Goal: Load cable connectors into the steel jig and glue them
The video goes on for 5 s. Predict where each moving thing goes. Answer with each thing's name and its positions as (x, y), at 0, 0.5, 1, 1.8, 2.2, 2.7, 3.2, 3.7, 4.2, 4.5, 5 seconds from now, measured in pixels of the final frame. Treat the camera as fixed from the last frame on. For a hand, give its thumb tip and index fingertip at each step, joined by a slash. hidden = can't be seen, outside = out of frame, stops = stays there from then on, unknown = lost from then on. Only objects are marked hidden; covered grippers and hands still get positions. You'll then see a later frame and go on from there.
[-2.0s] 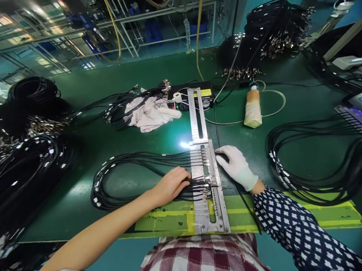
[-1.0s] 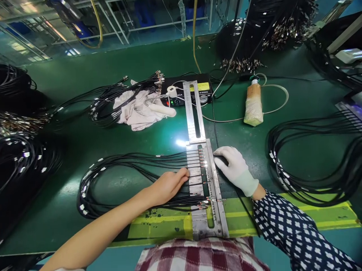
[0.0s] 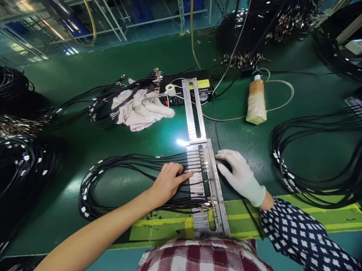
looped bundle of black cables with connectors: (135, 161) (135, 163) (135, 160) (135, 163) (134, 163) (137, 161) (140, 160) (141, 161) (134, 164) (133, 163) (137, 150)
left hand: (183, 175)/(194, 172) (185, 181)/(190, 181) (183, 180)/(193, 176) (182, 188)/(189, 184) (183, 186)/(193, 182) (190, 182)/(199, 180) (190, 185)/(200, 180) (185, 184)/(196, 179) (192, 208)/(192, 191) (190, 204)/(188, 188) (142, 199)/(135, 195)
right hand: (219, 163)/(215, 159) (218, 167)/(213, 163) (218, 167)/(214, 163) (218, 166)/(213, 163) (218, 166)/(214, 163) (218, 166)/(214, 163) (219, 166)/(213, 163) (219, 166)/(214, 163) (209, 160)/(206, 156) (209, 154)/(207, 152) (215, 156)/(216, 146)

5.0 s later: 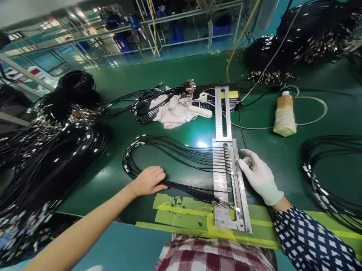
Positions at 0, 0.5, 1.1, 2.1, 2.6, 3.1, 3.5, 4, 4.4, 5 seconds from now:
looped bundle of black cables with connectors: (169, 145) (170, 144) (172, 144) (178, 144) (176, 144) stops
left hand: (169, 189)/(162, 184) (173, 183)/(177, 184) (206, 178)/(210, 179) (212, 177)/(220, 175) (208, 184)/(216, 177) (211, 187)/(212, 188) (214, 182)/(221, 180) (211, 181)/(221, 180) (210, 192)/(215, 191) (214, 184)/(219, 183)
right hand: (241, 160)/(241, 151) (241, 162)/(238, 156) (244, 165)/(239, 160) stops

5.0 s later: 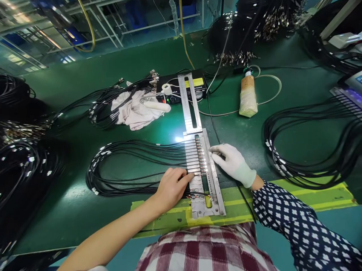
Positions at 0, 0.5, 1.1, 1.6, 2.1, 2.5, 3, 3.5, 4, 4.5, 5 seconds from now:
left hand: (187, 178)/(193, 175) (189, 178)/(196, 175) (182, 187)/(188, 180) (184, 184)/(188, 184) (185, 186)/(194, 182) (185, 184)/(196, 180) (185, 188)/(192, 182) (184, 189)/(187, 190) (186, 188)/(193, 184) (184, 189)/(195, 184) (182, 197)/(188, 193)
right hand: (213, 154)/(210, 151) (213, 153)/(210, 151) (213, 157)/(210, 154) (214, 159)/(211, 157) (214, 159)/(211, 157) (214, 158)/(211, 157) (214, 158)/(211, 157) (214, 159)/(211, 156) (214, 158)/(211, 157) (214, 157)/(211, 156) (210, 178)/(209, 162)

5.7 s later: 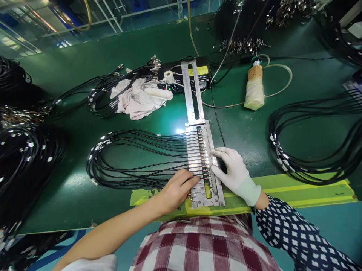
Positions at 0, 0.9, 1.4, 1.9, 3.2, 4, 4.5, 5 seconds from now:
left hand: (190, 183)/(200, 180) (174, 187)/(178, 188) (189, 179)/(196, 177) (191, 178)/(200, 175) (177, 189)/(182, 187) (182, 186)/(198, 178) (186, 187)/(199, 178) (184, 184)/(195, 180)
right hand: (213, 165)/(212, 154) (210, 161)/(209, 150) (217, 155)/(214, 146) (216, 154)/(214, 148) (217, 156)/(214, 150) stops

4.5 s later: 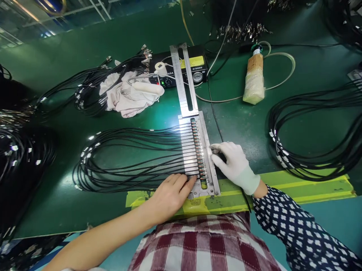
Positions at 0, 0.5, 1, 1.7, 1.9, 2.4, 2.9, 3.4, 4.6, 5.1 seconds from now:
looped bundle of black cables with connectors: (131, 135) (133, 136) (131, 136) (130, 138) (134, 138) (133, 138) (135, 137) (132, 138) (122, 138) (122, 138)
tape-wrapped holder bottle: (254, 80) (254, 80) (254, 80) (254, 80) (254, 80) (254, 80) (254, 80) (254, 80) hidden (229, 165)
glue syringe with green cap and hose: (256, 52) (256, 52) (256, 52) (256, 52) (256, 52) (256, 52) (256, 52) (256, 52) hidden (315, 138)
left hand: (182, 188)/(196, 178) (181, 184)/(192, 179) (178, 192)/(183, 185) (194, 192)/(200, 188) (185, 188)/(195, 183) (189, 191)/(198, 184) (180, 190)/(193, 183) (193, 198)/(196, 186) (200, 201)/(198, 190) (220, 204)/(223, 164)
right hand: (213, 155)/(211, 150) (213, 155)/(211, 150) (215, 155)/(211, 150) (214, 156)/(211, 151) (214, 155)/(211, 151) (214, 155)/(211, 151) (214, 154)/(211, 150) (203, 153)/(206, 140) unknown

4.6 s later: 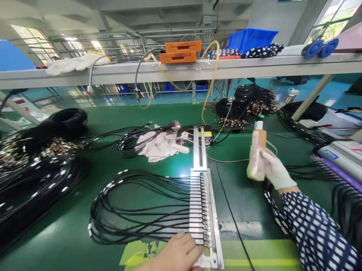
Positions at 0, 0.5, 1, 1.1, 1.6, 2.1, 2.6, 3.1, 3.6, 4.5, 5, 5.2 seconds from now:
tape-wrapped holder bottle: hidden (230, 217) (221, 223) (225, 219) (225, 147) stops
glue syringe with green cap and hose: hidden (269, 191) (269, 184) (271, 185) (304, 181) (248, 140) (227, 170) (220, 171) stops
left hand: (203, 267)/(201, 251) (225, 252)/(225, 212) (218, 240)/(225, 228) (220, 232)/(226, 223) (235, 156)/(227, 143) (189, 170)/(188, 167) (194, 175)/(191, 172) stops

